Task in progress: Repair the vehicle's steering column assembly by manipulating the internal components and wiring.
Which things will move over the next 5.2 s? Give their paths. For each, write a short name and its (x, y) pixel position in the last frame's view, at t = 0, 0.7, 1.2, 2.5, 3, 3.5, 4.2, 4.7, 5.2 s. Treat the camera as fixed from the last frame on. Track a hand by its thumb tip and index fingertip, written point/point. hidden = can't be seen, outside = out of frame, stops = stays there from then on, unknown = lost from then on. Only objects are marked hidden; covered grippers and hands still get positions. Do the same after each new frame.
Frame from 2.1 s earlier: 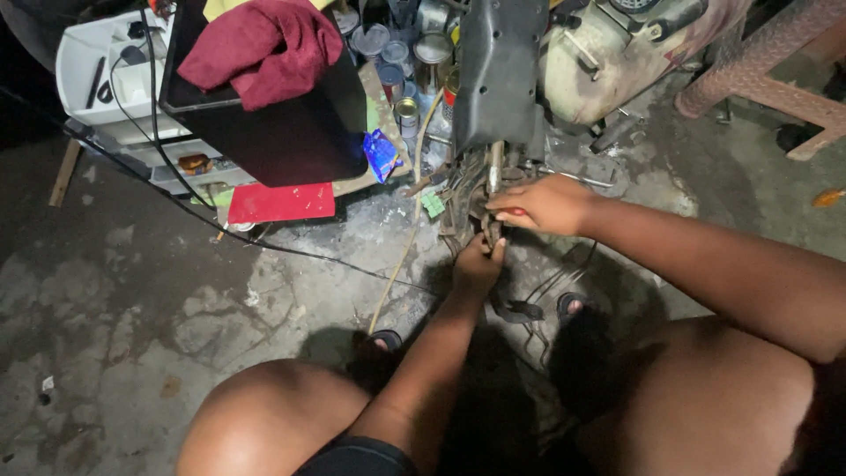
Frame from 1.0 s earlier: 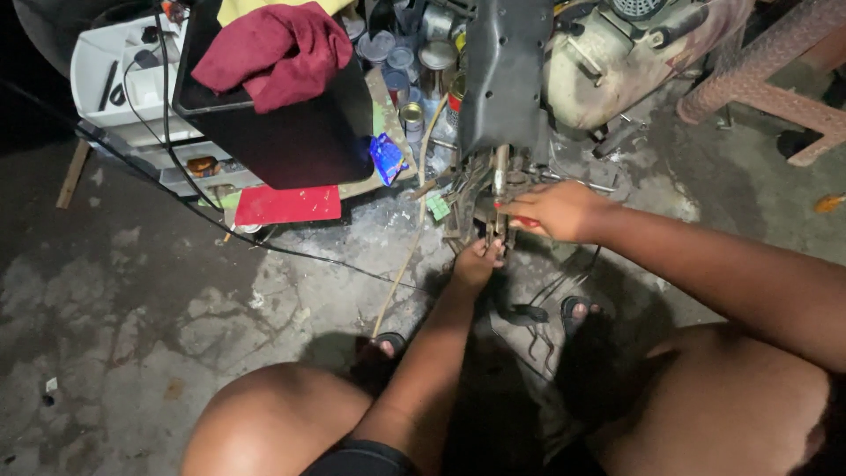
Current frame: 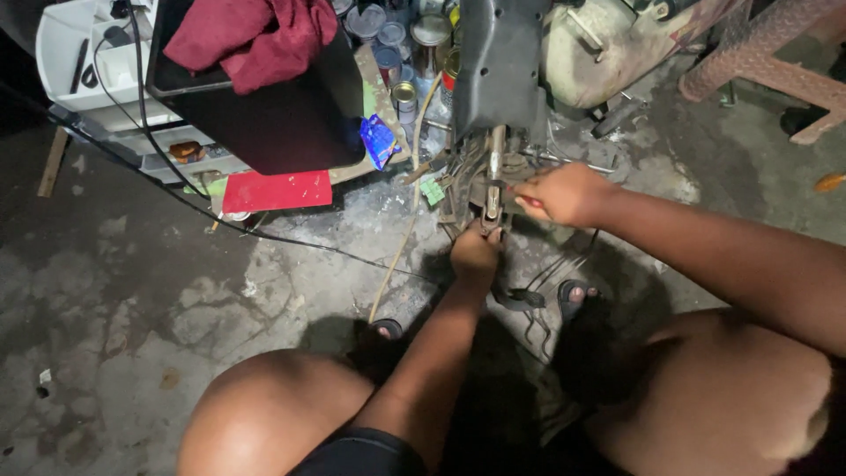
red-handled wire brush: (526, 198) (520, 207) (528, 201) (524, 214) (533, 218) (542, 216) (532, 215) (523, 212) (522, 211)
right hand: (523, 205)/(521, 194) (518, 214)/(520, 204) (527, 210)/(545, 205) (520, 220)/(530, 212) (533, 223)/(542, 219) (536, 225)/(550, 222) (521, 219)/(523, 209) (518, 217)/(515, 200) (515, 215)/(507, 199)

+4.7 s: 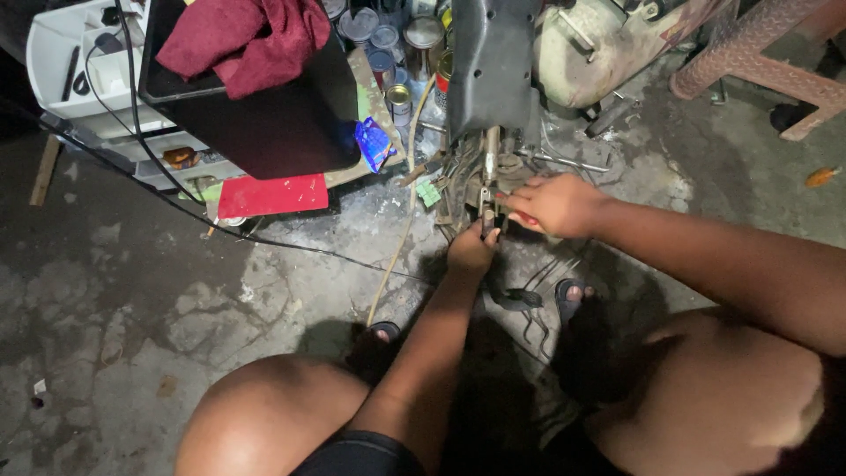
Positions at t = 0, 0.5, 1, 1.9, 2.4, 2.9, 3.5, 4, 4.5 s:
red-handled wire brush: (518, 213) (517, 212) (513, 209) (516, 218) (520, 218) (525, 226) (530, 225) (546, 209) (518, 190)
right hand: (513, 218)/(510, 201) (510, 216)/(502, 200) (508, 216)/(496, 203) (508, 223)/(499, 212) (514, 228)/(509, 220) (520, 240)/(512, 229) (527, 236)/(513, 228) (533, 223)/(559, 224) (509, 197)/(506, 199)

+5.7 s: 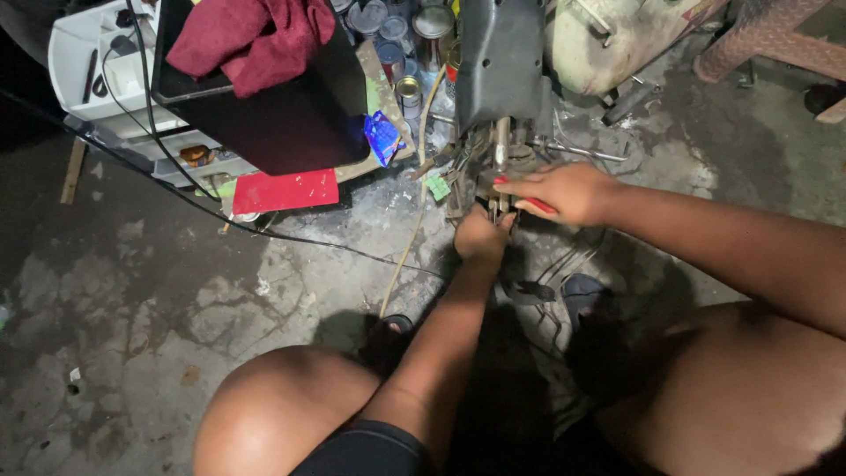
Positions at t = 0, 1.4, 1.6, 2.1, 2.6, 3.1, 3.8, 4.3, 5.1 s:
red-handled wire brush: (526, 198) (548, 195) (543, 196) (531, 197) (534, 201) (540, 196) (543, 196) (533, 198) (536, 202)
left hand: (514, 214)/(486, 217) (508, 217)/(491, 226) (506, 216)/(499, 231) (492, 206)/(503, 218) (497, 206)/(506, 219) (509, 216)/(507, 235) (509, 216)/(498, 224) (502, 225)/(495, 231) (505, 222)/(490, 225)
right hand: (519, 204)/(496, 187) (541, 200)/(544, 197) (535, 203)/(530, 193) (530, 206)/(516, 194) (526, 208)/(526, 198) (533, 201)/(544, 200) (534, 201)/(544, 200) (528, 206)/(517, 186) (528, 211)/(529, 196)

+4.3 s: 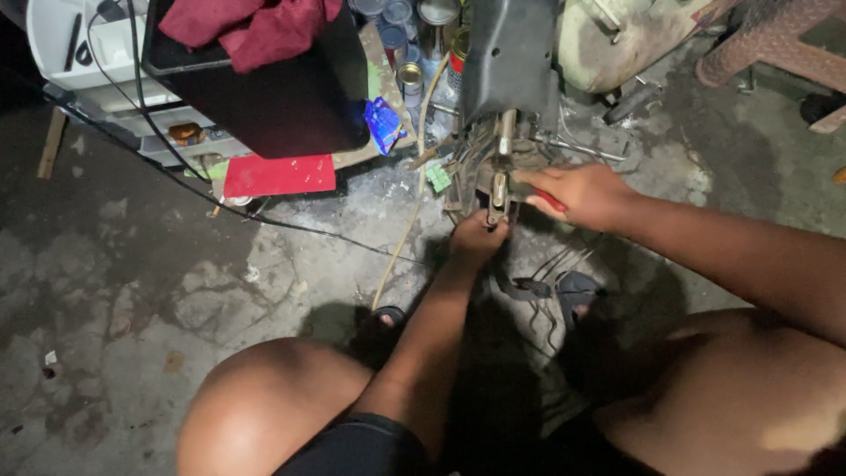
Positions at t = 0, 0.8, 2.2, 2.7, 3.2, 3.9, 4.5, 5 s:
red-handled wire brush: (537, 193) (539, 198) (572, 223) (556, 216) (523, 200) (550, 191) (530, 195) (558, 195)
left hand: (501, 219)/(493, 225) (504, 216)/(488, 219) (506, 203)/(488, 210) (521, 197)/(502, 207) (503, 209)/(498, 223) (512, 213)/(506, 214) (507, 212)/(502, 225) (509, 213)/(494, 213)
right hand: (531, 201)/(520, 179) (531, 206)/(531, 191) (559, 227)/(558, 230) (548, 221)/(553, 224) (516, 204)/(497, 186) (544, 197)/(538, 186) (521, 199)/(509, 182) (562, 208)/(575, 204)

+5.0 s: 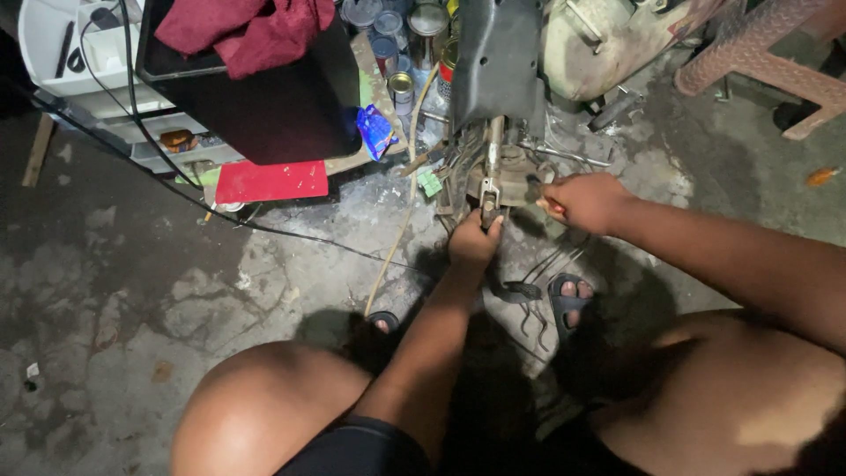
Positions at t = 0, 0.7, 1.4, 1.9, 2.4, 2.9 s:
red-handled wire brush: (547, 200) (534, 213) (513, 200) (539, 206) (553, 224) (520, 191)
left hand: (500, 218)/(485, 218) (498, 218)/(488, 219) (502, 219)/(499, 216) (495, 217)/(478, 210) (509, 203)/(475, 194) (501, 207)/(477, 203)
right hand: (551, 212)/(564, 208) (528, 213)/(534, 210) (503, 204)/(501, 192) (546, 216)/(562, 218) (548, 233)/(574, 238) (507, 193)/(498, 181)

